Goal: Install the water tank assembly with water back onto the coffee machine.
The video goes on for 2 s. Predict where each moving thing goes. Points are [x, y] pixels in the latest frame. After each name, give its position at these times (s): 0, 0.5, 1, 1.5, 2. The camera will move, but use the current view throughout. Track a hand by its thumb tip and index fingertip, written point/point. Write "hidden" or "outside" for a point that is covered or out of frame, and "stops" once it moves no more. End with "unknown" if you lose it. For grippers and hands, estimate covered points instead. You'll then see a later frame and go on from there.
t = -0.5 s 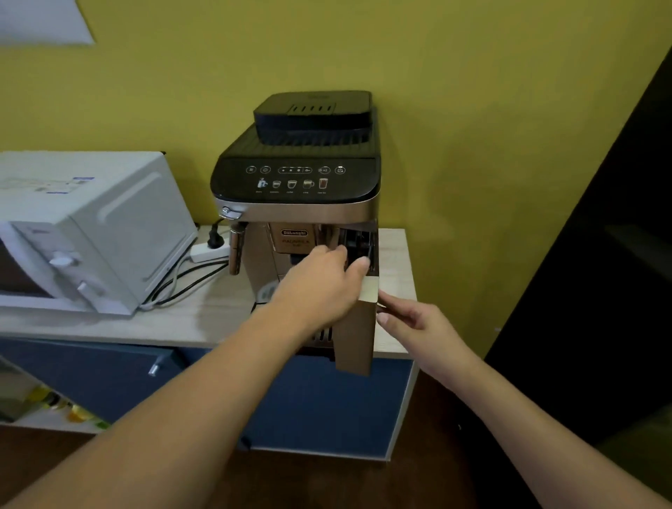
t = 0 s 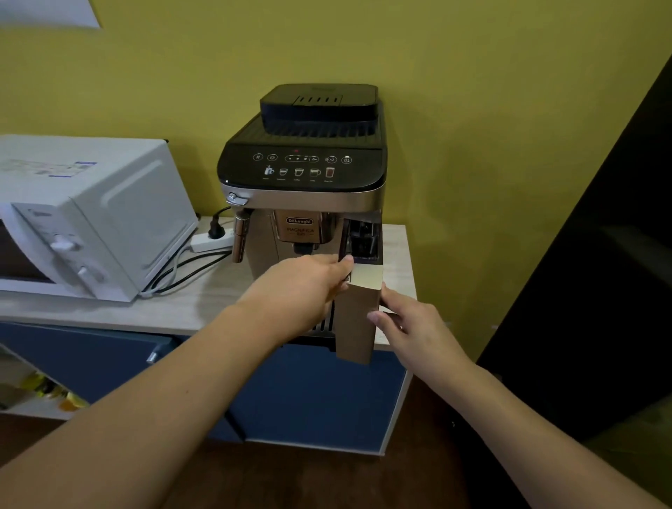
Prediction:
water tank with silver front: [358, 306] [359, 291] [363, 262] stops
left hand: [342, 277]/[355, 249] [319, 301]/[341, 255] [341, 268]/[352, 215] [332, 274]/[349, 218] [332, 274]/[350, 219]
right hand: [368, 308]/[364, 285] [372, 285]/[366, 270] [373, 248]/[369, 244] [373, 246]/[373, 238] [373, 245]/[373, 233]

